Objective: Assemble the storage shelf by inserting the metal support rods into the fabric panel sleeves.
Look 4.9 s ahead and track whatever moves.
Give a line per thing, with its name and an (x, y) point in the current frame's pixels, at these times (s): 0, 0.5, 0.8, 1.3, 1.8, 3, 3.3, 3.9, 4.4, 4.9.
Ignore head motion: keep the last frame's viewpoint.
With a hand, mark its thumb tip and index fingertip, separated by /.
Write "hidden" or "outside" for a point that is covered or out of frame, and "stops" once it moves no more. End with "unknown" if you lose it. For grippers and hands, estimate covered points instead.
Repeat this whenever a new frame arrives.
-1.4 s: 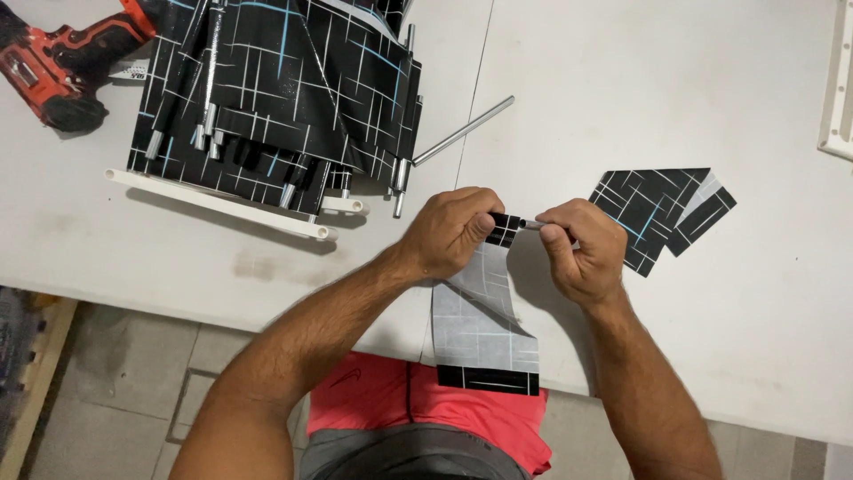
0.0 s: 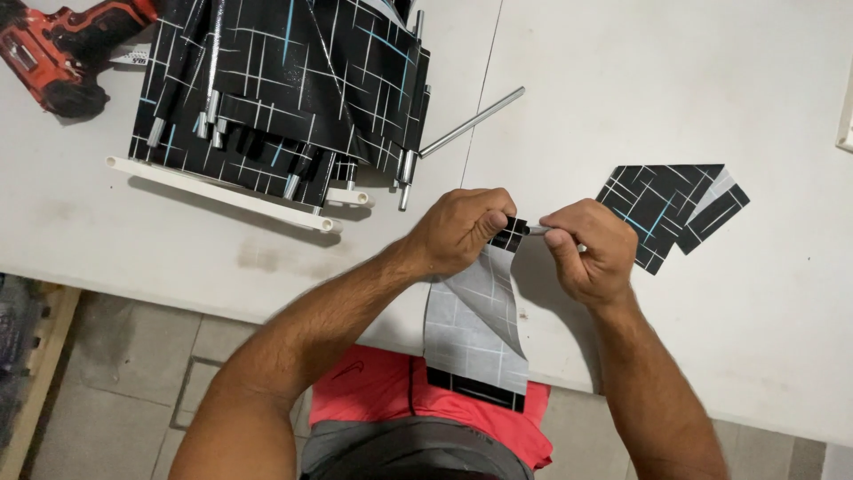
black grid-patterned fabric panel with gray underside: (476, 315) (435, 332) (435, 327) (468, 333) (433, 332) (432, 332) (428, 336) (428, 333) (445, 337) (475, 307)
silver metal support rod: (553, 236) (554, 239) (554, 239) (555, 240) (555, 240) (562, 240) (562, 242) (559, 240) (565, 237) (579, 228)
left hand: (506, 208)/(500, 228) (509, 220)/(503, 234) (509, 217)/(502, 234) (508, 219)/(501, 236) (510, 220)/(503, 238) (513, 222)/(502, 240) (511, 222)/(499, 240) (513, 220)/(498, 236) (513, 221)/(506, 237) (515, 228)/(515, 231)

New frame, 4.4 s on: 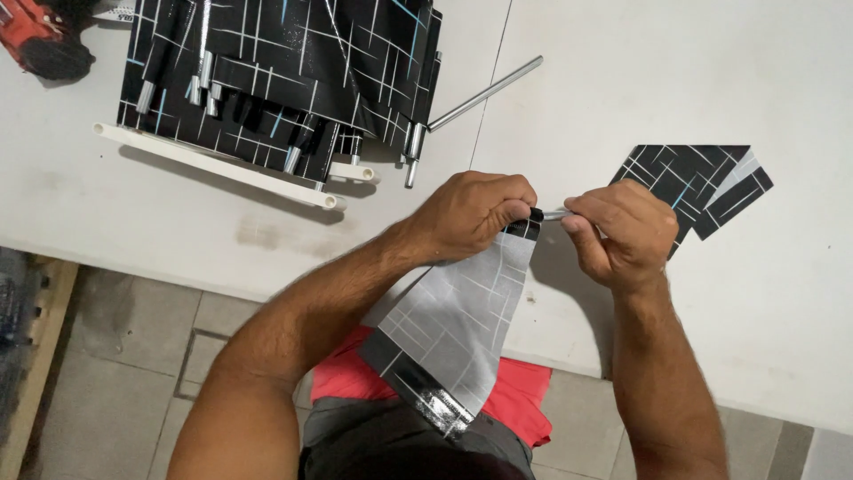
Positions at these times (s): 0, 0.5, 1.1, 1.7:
black grid-patterned fabric panel with gray underside: (456, 320) (487, 289) (488, 287) (502, 294)
silver metal support rod: (586, 217) (601, 208) (611, 217) (603, 209)
right hand: (565, 215)/(562, 204) (557, 211)/(562, 201) (552, 206)/(566, 206) (548, 199)/(548, 200)

